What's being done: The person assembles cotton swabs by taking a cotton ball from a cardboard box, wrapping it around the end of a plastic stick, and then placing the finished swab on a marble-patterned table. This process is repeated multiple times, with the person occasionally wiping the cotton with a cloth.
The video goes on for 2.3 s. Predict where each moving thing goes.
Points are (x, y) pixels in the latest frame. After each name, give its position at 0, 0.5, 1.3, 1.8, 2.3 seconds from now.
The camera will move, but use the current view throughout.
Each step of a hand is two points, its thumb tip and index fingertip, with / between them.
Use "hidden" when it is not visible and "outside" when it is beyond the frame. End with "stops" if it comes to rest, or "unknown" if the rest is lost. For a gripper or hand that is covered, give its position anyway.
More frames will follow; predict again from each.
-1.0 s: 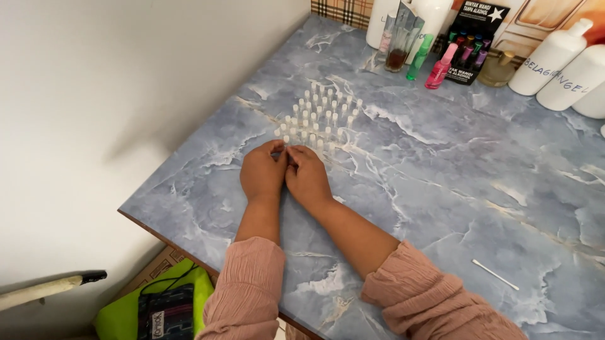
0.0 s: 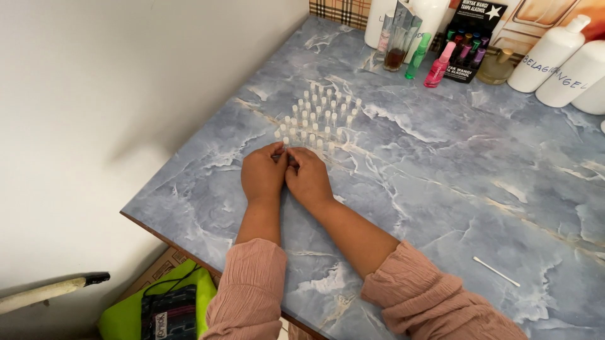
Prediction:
left hand: (286, 154)/(282, 146) (287, 155)/(283, 150) (299, 153)/(291, 171) (499, 218)/(502, 179) (521, 251)/(531, 225)
right hand: (290, 166)/(287, 148) (291, 166)/(289, 150) (301, 181)/(299, 152) (517, 228)/(517, 211) (510, 245)/(505, 233)

